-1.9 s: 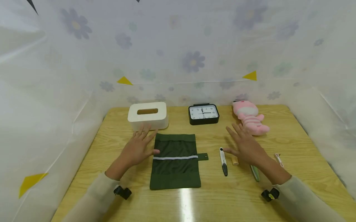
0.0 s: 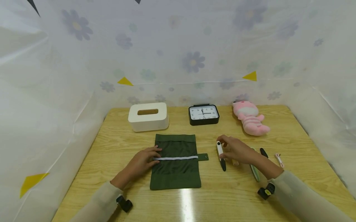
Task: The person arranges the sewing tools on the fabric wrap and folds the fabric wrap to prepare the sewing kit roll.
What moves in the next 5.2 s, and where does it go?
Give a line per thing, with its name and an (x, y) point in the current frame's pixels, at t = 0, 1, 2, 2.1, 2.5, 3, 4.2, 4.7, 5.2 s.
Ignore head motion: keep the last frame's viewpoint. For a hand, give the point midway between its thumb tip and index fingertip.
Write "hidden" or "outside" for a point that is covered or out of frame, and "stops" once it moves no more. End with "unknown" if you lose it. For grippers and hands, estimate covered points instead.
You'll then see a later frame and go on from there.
white thread snips with black cap: (221, 155) (195, 142) (165, 141) (164, 142) (162, 146) (161, 151) (159, 165) (158, 169) (159, 170)
right hand: (219, 149) (193, 133) (167, 132) (166, 134) (163, 138) (162, 142) (160, 155) stops

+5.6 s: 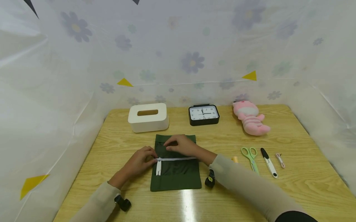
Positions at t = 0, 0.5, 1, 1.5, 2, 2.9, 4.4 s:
small yellow thread spool: (235, 160) (235, 160) (235, 160) (235, 160) (235, 161) (228, 157) (173, 150)
left hand: (160, 160) (165, 160) (168, 162) stops
right hand: (167, 148) (194, 142) (221, 148) (234, 155) (235, 160) (229, 156) (175, 149)

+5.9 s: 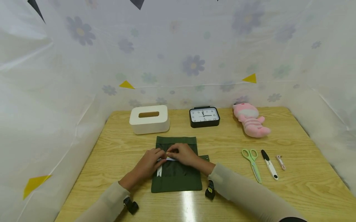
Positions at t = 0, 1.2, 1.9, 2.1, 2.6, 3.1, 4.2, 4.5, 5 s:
left hand: (168, 160) (169, 163) (168, 163) (168, 163) (173, 161) (173, 162) (176, 163) stops
right hand: (168, 154) (169, 158) (173, 153) (179, 151) (204, 148) (234, 146) (249, 156) (248, 156) (245, 154)

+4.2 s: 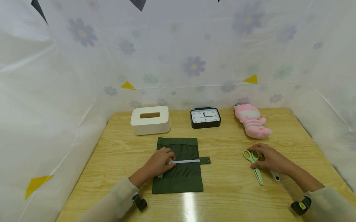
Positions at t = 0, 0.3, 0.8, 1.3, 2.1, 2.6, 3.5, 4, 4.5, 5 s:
light green scissors: (254, 165) (254, 165) (252, 163) (246, 161) (201, 140) (186, 142) (181, 153) (179, 160) stops
right hand: (250, 157) (249, 157) (246, 155) (242, 152) (203, 131) (188, 132) (181, 143) (178, 152) (178, 155) (177, 156)

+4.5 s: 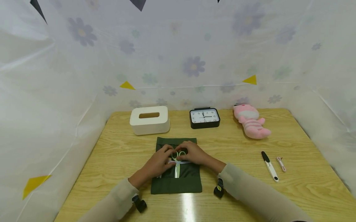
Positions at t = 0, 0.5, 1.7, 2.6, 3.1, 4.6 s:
left hand: (178, 159) (178, 160) (190, 160) (188, 163) stops
right hand: (177, 155) (177, 156) (220, 150) (259, 156) (263, 161) (262, 157)

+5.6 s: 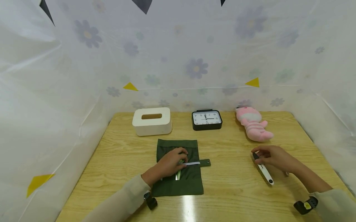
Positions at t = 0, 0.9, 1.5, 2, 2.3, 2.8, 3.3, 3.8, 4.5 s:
white thread snips with black cap: (263, 168) (212, 149) (193, 147) (190, 150) (191, 149) (193, 147) (193, 147) (191, 148) (189, 150)
right hand: (255, 156) (213, 138) (195, 137) (192, 139) (192, 140) (196, 139) (196, 138) (194, 138) (192, 141)

